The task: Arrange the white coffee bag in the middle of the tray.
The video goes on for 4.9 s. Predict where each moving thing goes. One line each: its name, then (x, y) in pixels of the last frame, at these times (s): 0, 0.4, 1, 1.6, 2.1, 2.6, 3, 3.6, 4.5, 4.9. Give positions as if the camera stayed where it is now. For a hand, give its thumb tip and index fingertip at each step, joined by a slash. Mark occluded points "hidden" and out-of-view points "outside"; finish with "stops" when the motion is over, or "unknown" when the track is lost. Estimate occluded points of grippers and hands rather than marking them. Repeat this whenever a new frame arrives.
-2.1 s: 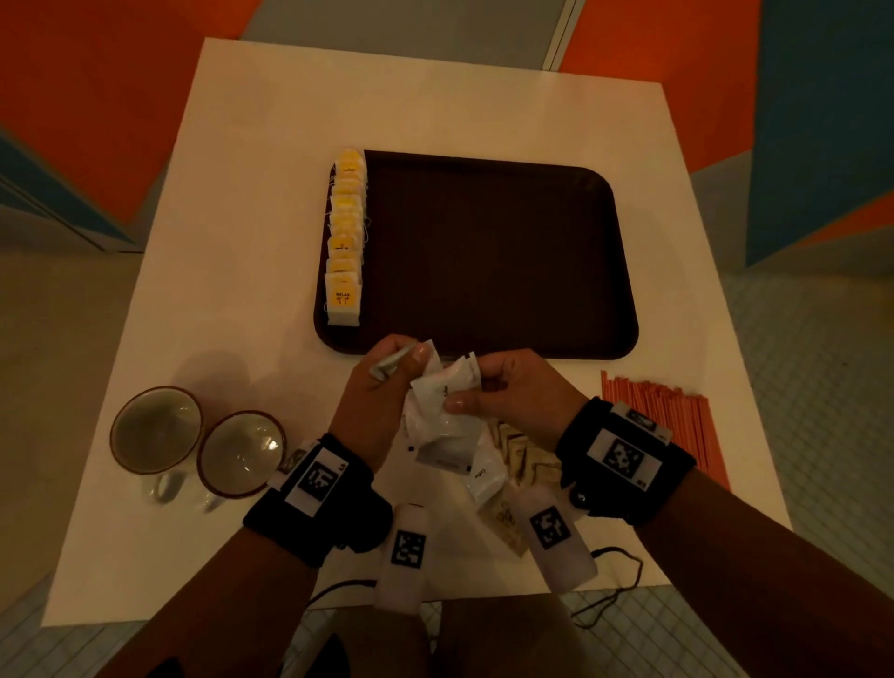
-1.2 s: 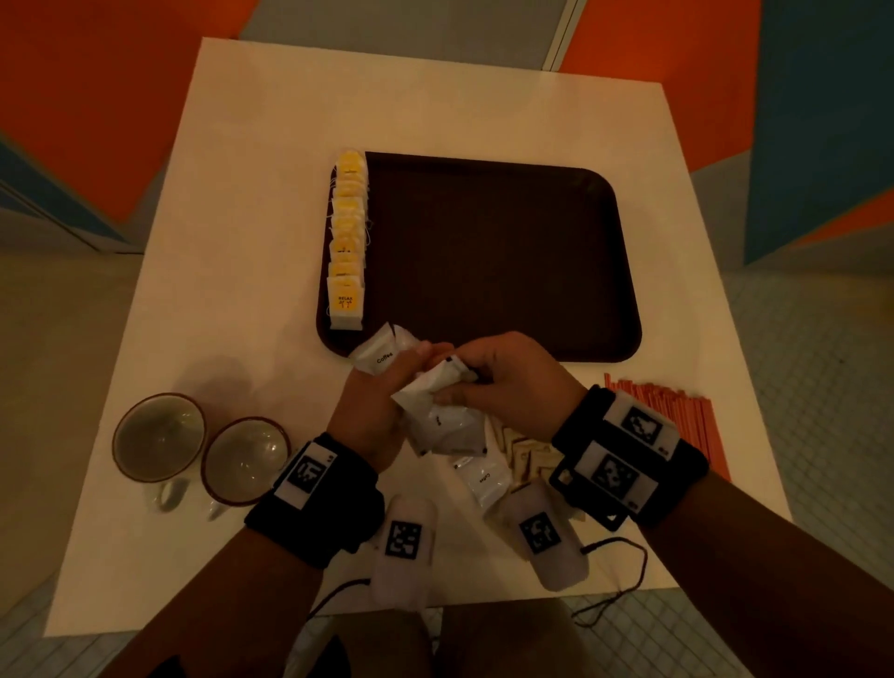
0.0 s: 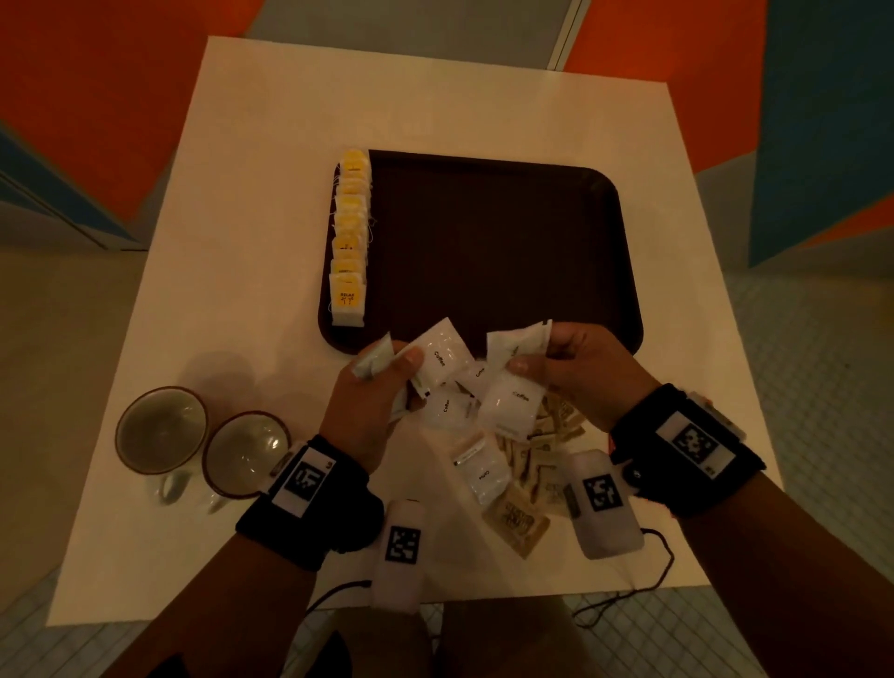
bunch of white coffee packets: (472, 370) (452, 402) (455, 398) (457, 402) (441, 419) (449, 428) (440, 417) (434, 407) (439, 396) (444, 392)
left hand: (418, 350)/(425, 361) (409, 347)/(461, 371) (435, 373)/(450, 371) (445, 399)/(447, 398) (446, 364)/(463, 359) (427, 359)/(483, 368) (432, 354)/(480, 370) (471, 370)/(492, 379) (485, 384)/(483, 375) (481, 381)/(481, 350)
right hand: (510, 361)/(504, 343) (472, 405)/(461, 391) (472, 387)/(472, 359) (489, 408)/(490, 401) (448, 408)/(450, 394) (444, 404)/(440, 401) (420, 469)/(425, 353) (422, 463)/(417, 344) (422, 427)/(423, 377) (433, 425)/(426, 352)

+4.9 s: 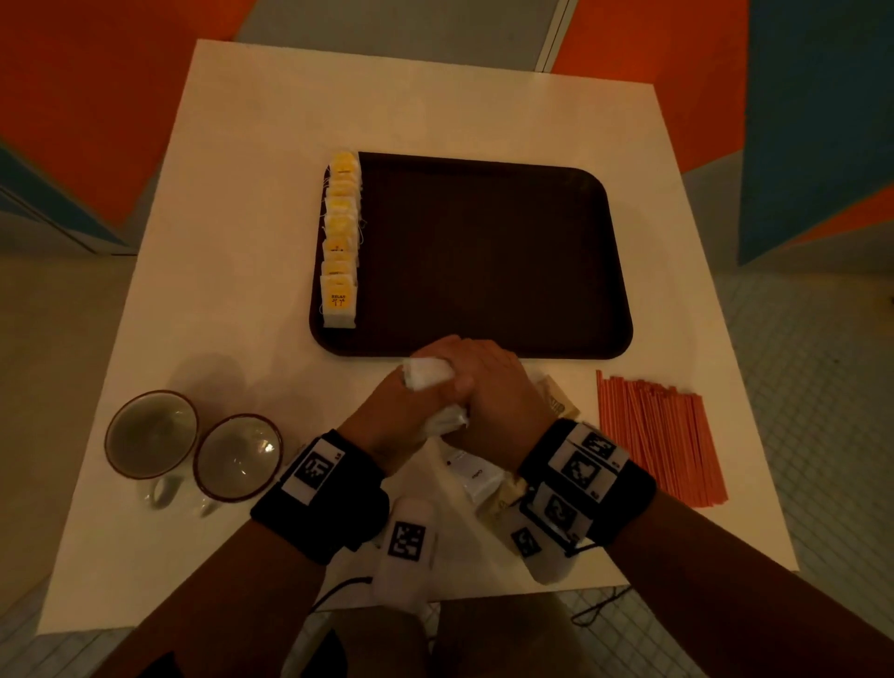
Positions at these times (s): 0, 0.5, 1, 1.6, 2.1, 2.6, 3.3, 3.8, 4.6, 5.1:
bunch of white coffee packets: (434, 391) (404, 362) (415, 352) (424, 331) (421, 282) (423, 187) (419, 186) (417, 191) (414, 204) (415, 212)
left hand: (471, 380)/(471, 350) (441, 344)/(425, 297) (445, 340)/(446, 305) (429, 304)/(446, 294) (408, 283)/(404, 266) (418, 186)/(417, 188) (399, 180)/(395, 196) (399, 223)/(396, 236) (395, 210)/(405, 202) (403, 185)/(405, 173)
right hand: (424, 425)/(416, 352) (451, 360)/(412, 371) (440, 349)/(404, 342) (428, 349)/(412, 322) (429, 282)/(416, 270) (434, 192)/(427, 196) (414, 190)/(422, 187) (432, 227)/(438, 208) (430, 219)/(435, 194) (434, 196)/(427, 173)

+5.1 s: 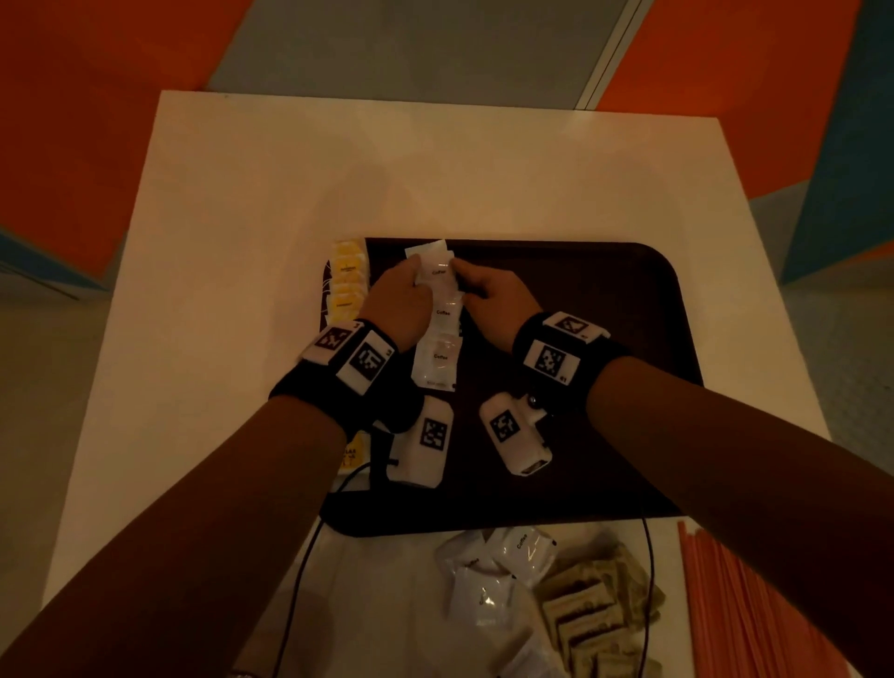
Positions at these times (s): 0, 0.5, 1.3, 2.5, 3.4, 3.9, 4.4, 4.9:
left hand: (424, 287)/(425, 262) (428, 295)/(428, 266) (418, 325)/(423, 293) (419, 369)/(432, 337) (420, 339)/(432, 308) (422, 327)/(439, 293) (430, 291)/(422, 258) (415, 278)/(396, 242)
right hand: (464, 297)/(452, 261) (460, 313)/(450, 277) (465, 341)/(452, 310) (454, 385)/(446, 353) (462, 359)/(447, 317) (469, 348)/(450, 302) (469, 316)/(457, 270) (456, 305)/(459, 258)

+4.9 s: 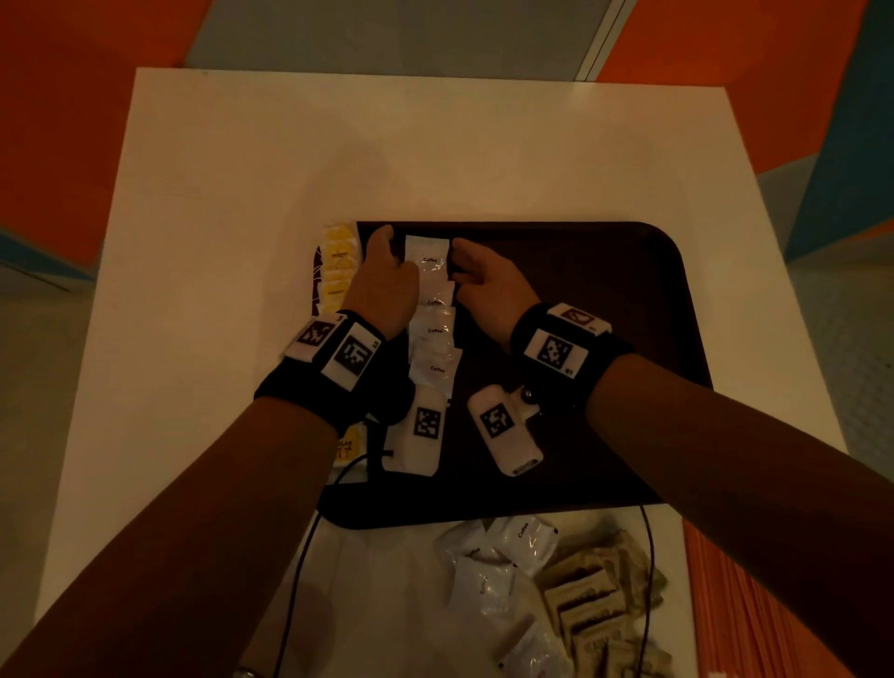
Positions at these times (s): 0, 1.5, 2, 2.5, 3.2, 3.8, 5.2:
left hand: (409, 263)/(389, 226) (417, 286)/(383, 246) (409, 286)/(391, 245) (407, 317)/(391, 279) (403, 378)/(390, 327) (403, 348)/(391, 306) (404, 340)/(396, 287)
right hand: (453, 291)/(455, 242) (456, 311)/(446, 269) (454, 306)/(447, 262) (449, 338)/(444, 286) (462, 397)/(457, 338) (452, 385)/(446, 331) (453, 371)/(444, 318)

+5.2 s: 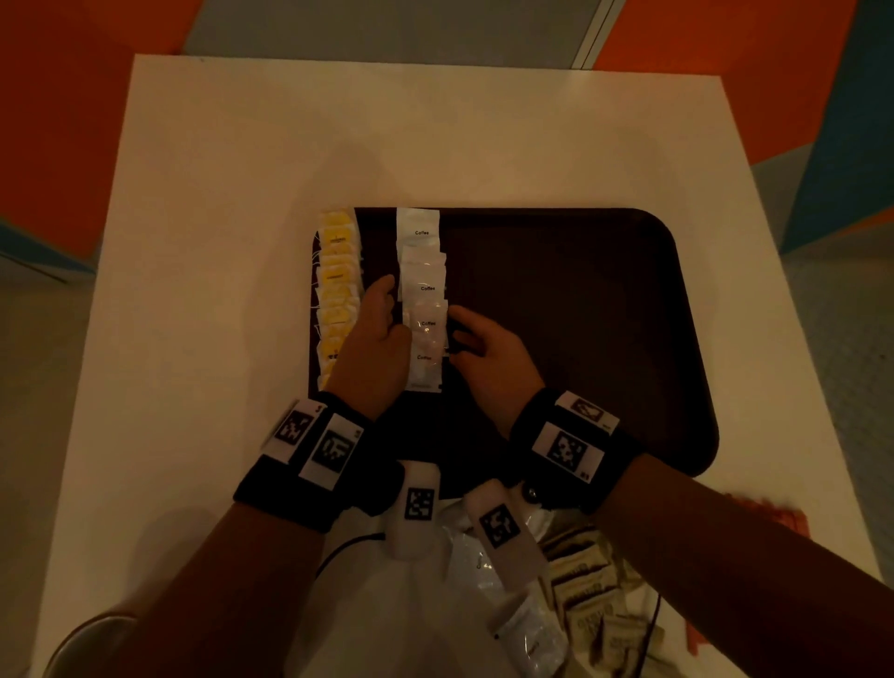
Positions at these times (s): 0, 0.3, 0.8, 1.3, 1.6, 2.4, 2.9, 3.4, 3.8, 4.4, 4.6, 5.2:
small bunch of white coffee packets: (471, 551) (471, 551) (471, 551) (471, 551) (471, 551) (491, 603) (493, 581) (488, 622) (481, 658) (518, 620) (479, 662) (448, 651)
single white coffee packet: (531, 636) (531, 636) (531, 636) (531, 636) (531, 636) (531, 636) (531, 636) (531, 636) (531, 636) (470, 581) (418, 554) (385, 535)
left hand: (401, 322)/(393, 270) (413, 309)/(405, 262) (405, 342)/(391, 298) (412, 342)/(397, 301) (403, 355)/(390, 309) (464, 571)/(445, 514) (478, 559)/(458, 488) (435, 558)/(433, 562) (474, 607)/(456, 588) (483, 581)/(465, 560) (435, 550)/(429, 540) (348, 476)/(407, 434)
right hand: (449, 352)/(440, 302) (446, 321)/(442, 274) (457, 342)/(451, 292) (459, 343)/(450, 293) (462, 345)/(454, 294) (506, 500)/(499, 488) (504, 546)/(489, 485) (490, 528)/(484, 506) (473, 583)/(461, 564) (510, 537)/(495, 521) (482, 548)/(460, 532) (464, 544)/(442, 545)

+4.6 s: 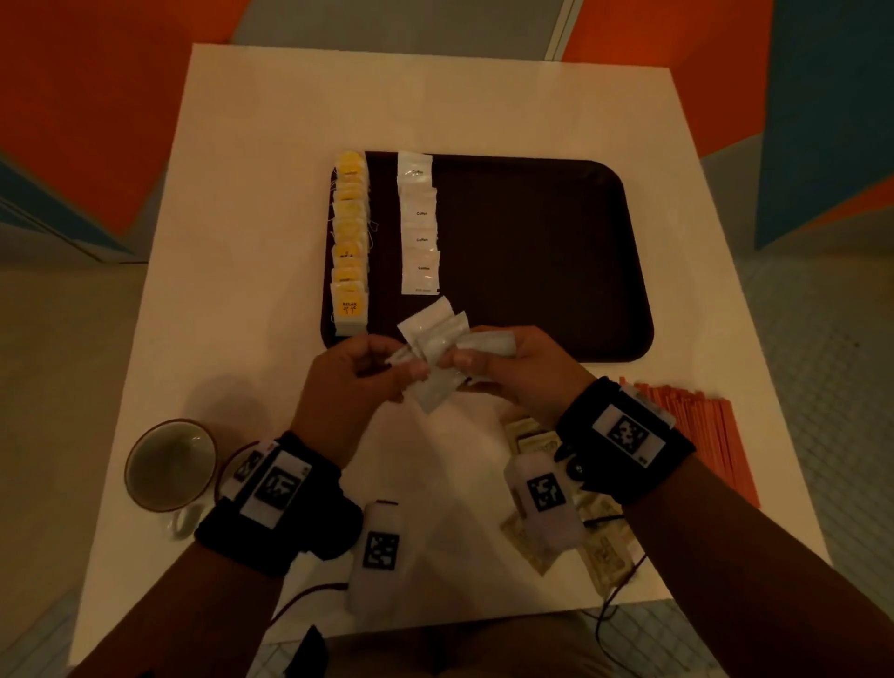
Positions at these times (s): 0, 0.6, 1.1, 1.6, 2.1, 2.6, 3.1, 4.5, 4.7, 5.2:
small bunch of white coffee packets: (440, 345) (424, 332) (445, 285) (434, 321) (409, 335) (401, 345) (395, 349) (408, 364) (411, 370) (430, 306)
single white coffee packet: (408, 362) (384, 347) (423, 342) (407, 352) hidden hidden hidden hidden hidden hidden
left hand: (420, 362)/(416, 353) (359, 294)/(401, 283) (411, 349)/(401, 344) (411, 328)/(439, 312) (381, 302)/(387, 275) (382, 304)/(400, 289) (358, 273)/(410, 295) (430, 328)/(451, 322) (432, 318)/(448, 319) (448, 272)/(465, 275)
right hand: (454, 358)/(439, 352) (440, 349)/(424, 348) (451, 299)/(436, 292) (448, 330)/(434, 331) (467, 303)/(432, 316) (430, 344)/(430, 339) (409, 373)/(406, 368) (409, 414)/(396, 342) (404, 413)/(392, 334) (437, 318)/(427, 297)

